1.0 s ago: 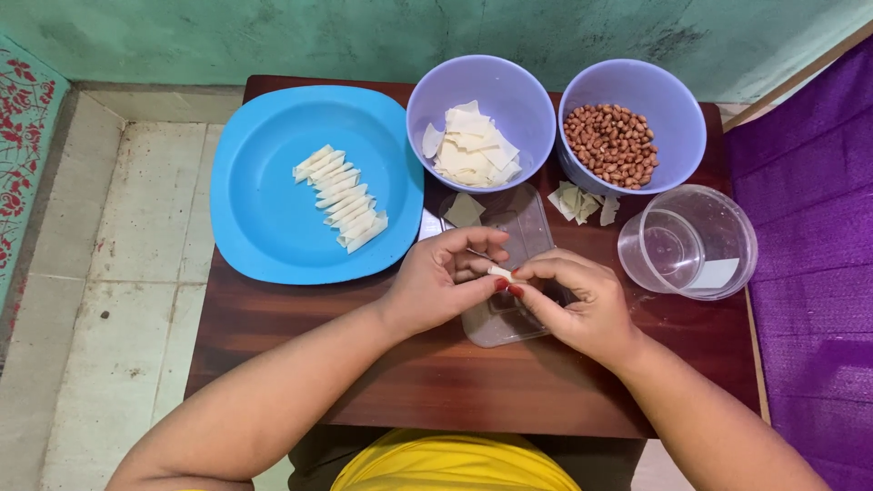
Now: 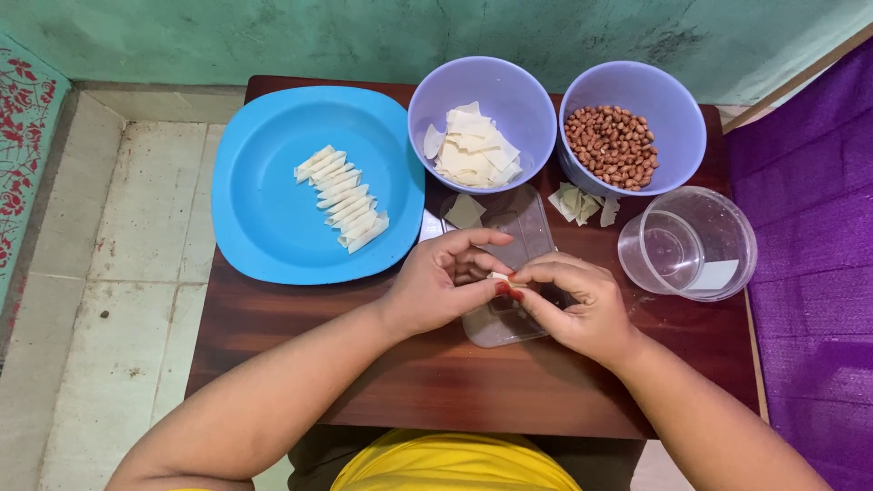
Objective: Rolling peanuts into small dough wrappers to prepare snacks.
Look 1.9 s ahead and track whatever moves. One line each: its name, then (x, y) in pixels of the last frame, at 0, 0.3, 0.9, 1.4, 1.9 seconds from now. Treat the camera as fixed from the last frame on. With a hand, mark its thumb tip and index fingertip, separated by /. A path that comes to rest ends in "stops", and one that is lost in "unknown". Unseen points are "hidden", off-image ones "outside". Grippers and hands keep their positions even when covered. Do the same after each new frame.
left hand: (502, 291)/(508, 238) (502, 291)/(508, 238) (508, 292)/(512, 233) (507, 296)/(510, 254) (497, 286)/(501, 271)

